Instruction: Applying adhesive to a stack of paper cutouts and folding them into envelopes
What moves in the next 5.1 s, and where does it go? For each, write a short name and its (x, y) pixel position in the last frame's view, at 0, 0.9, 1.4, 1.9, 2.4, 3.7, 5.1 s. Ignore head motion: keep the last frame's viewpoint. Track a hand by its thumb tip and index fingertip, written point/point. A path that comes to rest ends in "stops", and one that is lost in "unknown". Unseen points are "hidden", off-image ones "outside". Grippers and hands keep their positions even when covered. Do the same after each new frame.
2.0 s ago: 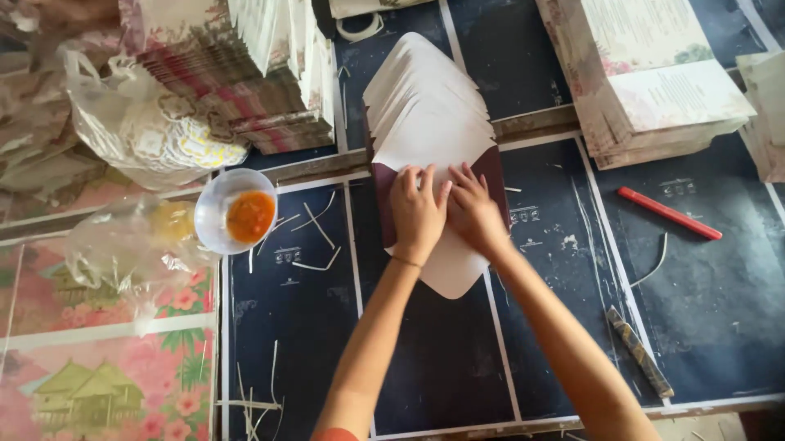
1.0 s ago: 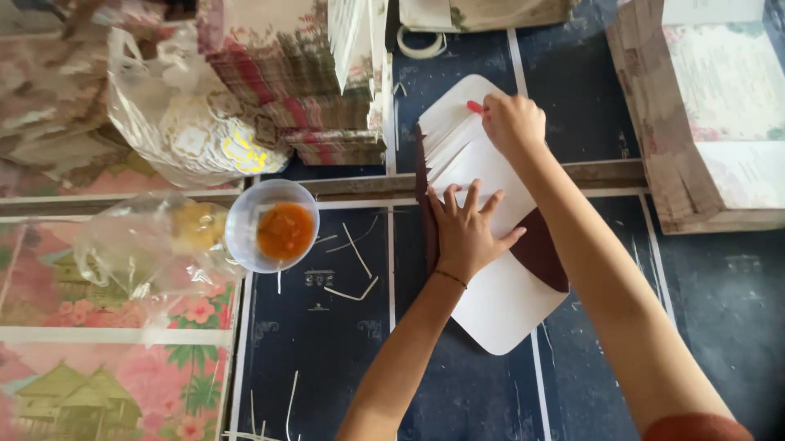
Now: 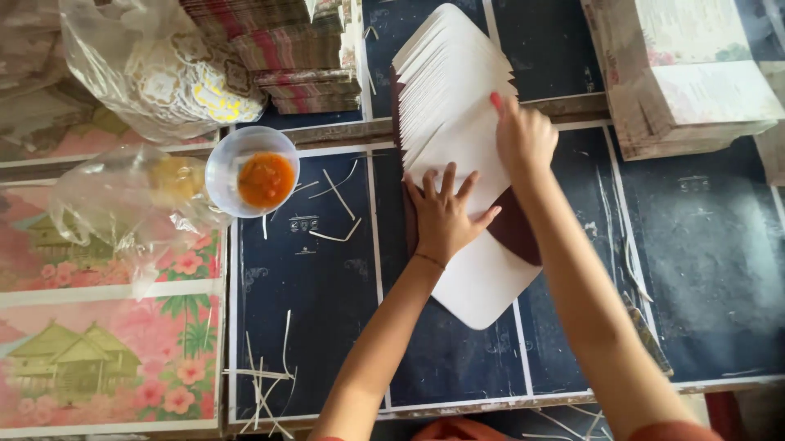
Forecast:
stack of white and maroon envelope cutouts: (466, 159) (464, 176) (465, 174) (465, 186) (468, 190) (467, 203) (470, 221)
red marker pen: (499, 105) (454, 74) (425, 143) (446, 124) (484, 126) (450, 154) (519, 176)
left hand: (499, 205)/(476, 175) (492, 242)/(474, 206) (499, 251)/(477, 219) (503, 255)/(479, 223) (501, 267)/(482, 235) (490, 285)/(479, 242) (491, 302)/(484, 268)
right hand: (493, 101)/(509, 111) (446, 76)/(470, 85) (432, 155)/(436, 151) (447, 130)/(469, 145) (490, 147)/(492, 144) (459, 171)/(458, 161) (525, 190)/(529, 177)

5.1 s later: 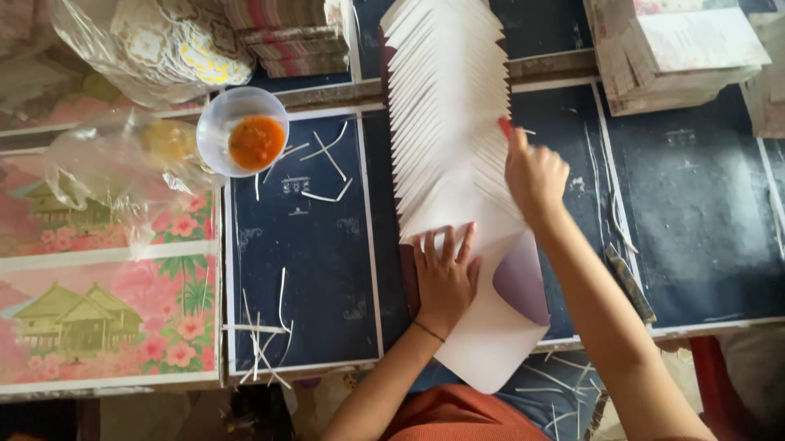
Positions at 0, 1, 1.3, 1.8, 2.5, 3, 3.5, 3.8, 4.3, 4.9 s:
stack of white and maroon envelope cutouts: (460, 178) (463, 220) (465, 220) (465, 235) (476, 245) (472, 242) (473, 244) (471, 242) (470, 241) (467, 237)
red marker pen: (508, 131) (490, 243) (430, 234) (487, 201) (598, 290) stops
left hand: (481, 257)/(474, 223) (480, 311)/(469, 284) (487, 331)/(469, 301) (492, 351)/(473, 314) (491, 348)/(494, 319) stops
right hand: (515, 148)/(520, 135) (494, 249)/(478, 219) (440, 228)/(435, 221) (487, 201)/(491, 194) (545, 313)/(545, 300) (533, 300)/(545, 299) (529, 306)/(546, 298) (525, 302)/(548, 301) (520, 294)/(541, 293) (509, 286)/(530, 283)

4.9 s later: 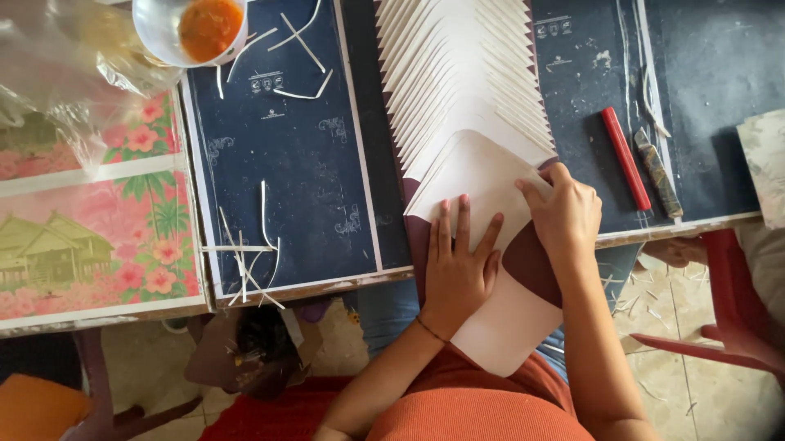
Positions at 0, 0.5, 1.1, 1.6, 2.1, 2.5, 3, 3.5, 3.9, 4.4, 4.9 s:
right hand: (521, 185)/(544, 181) (518, 187)/(537, 187) (514, 184)/(514, 170) (507, 197)/(507, 182) (497, 175)/(496, 156) (510, 156)/(524, 153) (517, 136)/(527, 138) (541, 145)/(547, 131) (533, 150)/(529, 132) (511, 145)/(506, 135) (537, 148)/(539, 146)

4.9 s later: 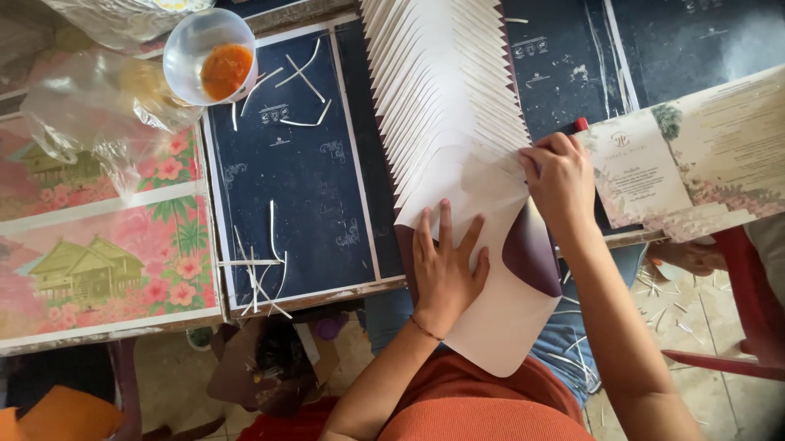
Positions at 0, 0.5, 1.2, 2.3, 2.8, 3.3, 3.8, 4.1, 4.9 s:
red marker pen: (581, 125) (581, 125) (536, 111) (505, 169) (407, 84) (368, 55) (397, 49) (377, 40) (370, 33)
left hand: (483, 248)/(482, 217) (484, 248)/(483, 217) (492, 237)/(483, 205) (490, 241)/(477, 212) (480, 241)/(477, 212) (472, 241)/(472, 216) (475, 234)/(474, 158) (481, 236)/(466, 141) (479, 230)/(462, 137)
right hand: (522, 158)/(524, 156) (514, 163)/(516, 152) (544, 135)/(546, 115) (539, 203)/(532, 184) (434, 103)/(431, 97) (407, 62)/(413, 63) (460, 70)/(458, 51) (431, 57)/(442, 51) (426, 47)/(442, 52)

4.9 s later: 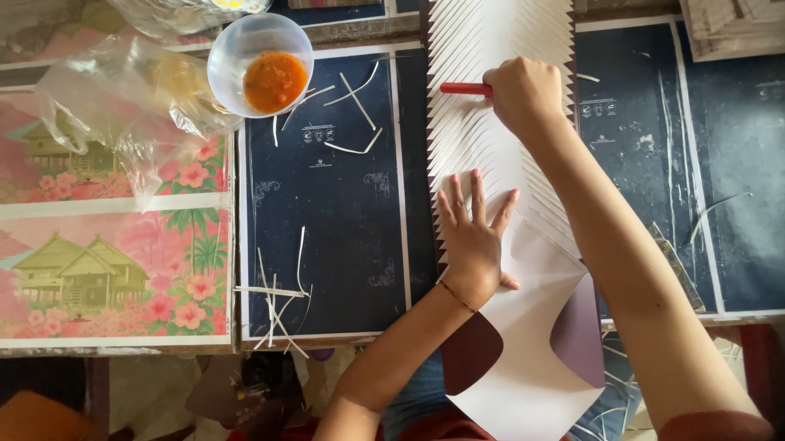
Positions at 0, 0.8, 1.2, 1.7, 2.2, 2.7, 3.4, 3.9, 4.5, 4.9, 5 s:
stack of white and maroon envelope cutouts: (509, 181) (511, 179) (509, 179) (510, 174) (511, 176) (515, 165) (516, 163) (513, 162) (513, 172) (515, 181) (511, 189)
red marker pen: (470, 88) (532, 203) (518, 106) outside outside outside (478, 7) (543, 3) (560, 80) (556, 148) (563, 115)
left hand: (520, 288)/(516, 191) (519, 293)/(518, 194) (515, 296)/(518, 185) (518, 292)/(518, 181) (520, 289)/(520, 178) (525, 272)/(527, 160) (521, 274)/(528, 169) (525, 276)/(528, 167) (521, 282)/(523, 177) (531, 273)/(517, 191) (526, 263)/(508, 249)
right hand: (486, 88)/(502, 96) (553, 247)/(548, 208) (522, 126)/(529, 102) (500, 2)/outside outside outside (487, 16)/(490, 11) (565, 14)/(560, 14) (568, 94)/(576, 90) (571, 169)/(576, 171) (575, 131)/(578, 129)

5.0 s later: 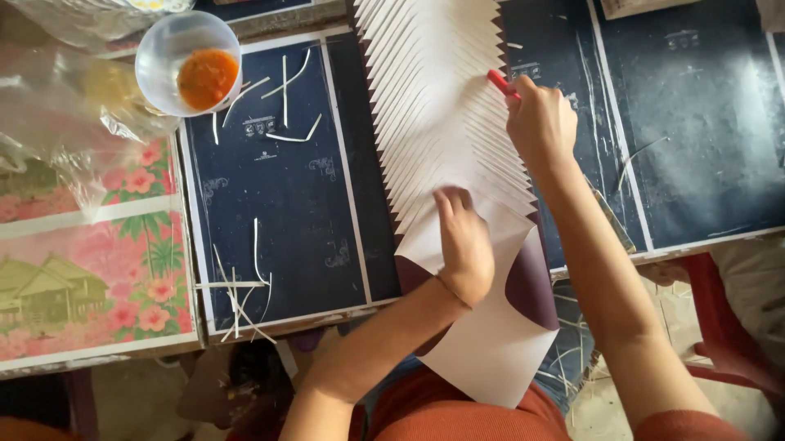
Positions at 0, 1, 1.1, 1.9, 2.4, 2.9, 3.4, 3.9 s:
stack of white and maroon envelope cutouts: (454, 159) (455, 171) (455, 172) (458, 175) (460, 171) (456, 168) (444, 171) (450, 165)
red marker pen: (503, 85) (454, 195) (415, 160) (444, 202) (572, 152) stops
worn utility knife: (612, 220) (612, 220) (612, 220) (612, 220) (598, 211) (532, 223) (514, 141) hidden
left hand: (474, 228)/(458, 217) (504, 305)/(475, 264) (506, 313)/(475, 266) (514, 295)/(481, 253) (518, 286)/(498, 240) (511, 279)/(490, 222) (513, 272)/(486, 221) (448, 234)/(476, 232)
right hand: (509, 97)/(512, 95) (466, 214)/(459, 210) (439, 182)/(423, 177) (463, 217)/(458, 209) (591, 221)/(597, 197) (524, 241)/(519, 215) (497, 154)/(503, 132) (528, 53)/(536, 80)

